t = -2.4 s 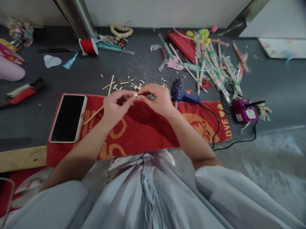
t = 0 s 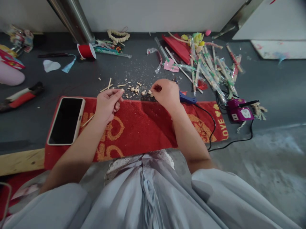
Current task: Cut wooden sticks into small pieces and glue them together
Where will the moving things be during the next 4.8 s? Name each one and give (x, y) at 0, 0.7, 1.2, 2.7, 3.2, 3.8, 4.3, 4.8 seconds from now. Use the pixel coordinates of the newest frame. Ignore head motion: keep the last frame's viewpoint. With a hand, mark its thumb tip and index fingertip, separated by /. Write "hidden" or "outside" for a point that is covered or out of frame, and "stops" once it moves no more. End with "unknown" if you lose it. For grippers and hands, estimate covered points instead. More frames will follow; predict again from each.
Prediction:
blue hot glue gun: (182, 97) (182, 97) (182, 97) (176, 96) (181, 83) (142, 79) (140, 84) (138, 87)
small glued wooden assembly: (123, 91) (129, 95) (133, 99) (132, 98) (126, 93) (129, 96) (137, 103) (137, 107)
left hand: (125, 91)/(122, 93) (130, 95)/(129, 99) (135, 100)/(132, 102) (132, 99)/(131, 100) (127, 96)/(128, 96) (130, 98)/(128, 99) (139, 105)/(137, 107) (139, 106)/(135, 111)
right hand: (155, 89)/(152, 91) (136, 98)/(135, 94) (138, 98)/(135, 102) (182, 98)/(183, 92) (179, 92)/(179, 87) (140, 91)/(143, 86) (134, 105)/(137, 97) (135, 106)/(135, 97)

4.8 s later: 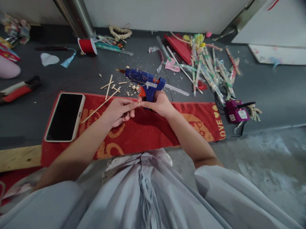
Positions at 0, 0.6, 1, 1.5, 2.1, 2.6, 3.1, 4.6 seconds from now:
blue hot glue gun: (146, 82) (145, 82) (141, 88) (140, 89) (147, 82) (146, 89) stops
small glued wooden assembly: (139, 104) (137, 103) (137, 103) (137, 104) (133, 99) (112, 82) (116, 84) (116, 85)
left hand: (141, 103)/(137, 109) (138, 101)/(135, 106) (137, 101)/(134, 105) (137, 103)/(133, 108) (133, 98)/(130, 101) (113, 80)/(111, 86) (115, 83)/(114, 89) (117, 85)/(115, 91)
right hand: (138, 104)/(137, 94) (134, 104)/(138, 95) (135, 104)/(139, 90) (136, 106)/(138, 92) (139, 98)/(140, 94) (140, 99)/(140, 102) (138, 100)/(140, 104) (140, 100)/(142, 109)

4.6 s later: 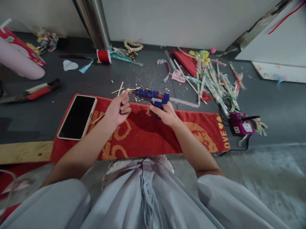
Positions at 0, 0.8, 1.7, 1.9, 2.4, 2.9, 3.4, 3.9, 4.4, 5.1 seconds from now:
blue hot glue gun: (155, 97) (155, 97) (156, 96) (157, 96) (170, 95) (180, 102) (175, 102) (180, 104) stops
left hand: (128, 91)/(126, 96) (127, 92)/(127, 95) (127, 91)/(128, 94) (128, 90)/(129, 93) (132, 93)/(132, 96) stops
right hand: (149, 106)/(149, 114) (149, 106)/(149, 114) (150, 106)/(150, 114) (151, 105)/(151, 113) (167, 103)/(169, 97) (187, 108)/(185, 101) (176, 105)/(173, 100) (147, 99)/(144, 100) (139, 99)/(138, 99) (142, 97)/(140, 98)

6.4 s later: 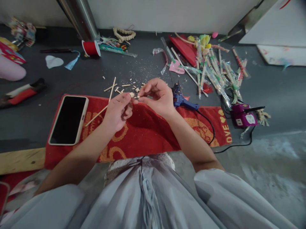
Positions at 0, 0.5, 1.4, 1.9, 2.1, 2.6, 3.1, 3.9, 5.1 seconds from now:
small glued wooden assembly: (131, 95) (133, 97) (133, 97) (134, 98) (134, 98) (136, 100) (136, 99) (135, 99) (137, 101)
left hand: (133, 94)/(131, 99) (136, 97)/(131, 102) (134, 97)/(131, 102) (135, 98)/(131, 102) (135, 98)/(131, 102) (136, 102)/(131, 103) (136, 102)/(131, 104) (135, 100)/(129, 104) (136, 103)/(133, 104)
right hand: (137, 98)/(143, 93) (135, 98)/(139, 96) (136, 98)/(138, 101) (136, 99)/(139, 101) (135, 99)/(138, 96) (135, 103)/(134, 100) (135, 103)/(134, 99) (137, 100)/(140, 102) (136, 105)/(135, 101)

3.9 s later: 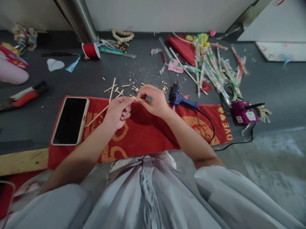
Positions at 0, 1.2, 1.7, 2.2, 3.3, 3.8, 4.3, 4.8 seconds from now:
left hand: (135, 100)/(129, 103) (136, 102)/(132, 104) (136, 104)/(133, 104) (129, 97)/(131, 100) (132, 98)/(137, 97) (132, 98)/(130, 98) (137, 103)/(133, 102) (137, 100)/(134, 101)

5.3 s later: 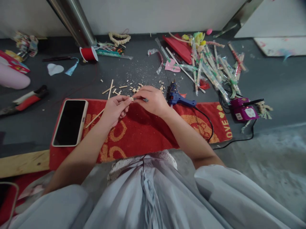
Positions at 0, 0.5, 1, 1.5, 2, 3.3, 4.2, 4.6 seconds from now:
left hand: (134, 99)/(130, 102) (134, 101)/(131, 102) (128, 102)/(127, 102) (128, 102)/(127, 102) (131, 103)/(130, 103) (132, 98)/(131, 101) (134, 102)/(130, 104) (134, 103)/(132, 105)
right hand: (135, 99)/(133, 100) (136, 98)/(135, 102) (143, 91)/(140, 94) (150, 90)/(144, 92) (143, 90)/(142, 92) (133, 99)/(129, 96) (134, 100)/(131, 102) (133, 102)/(132, 103)

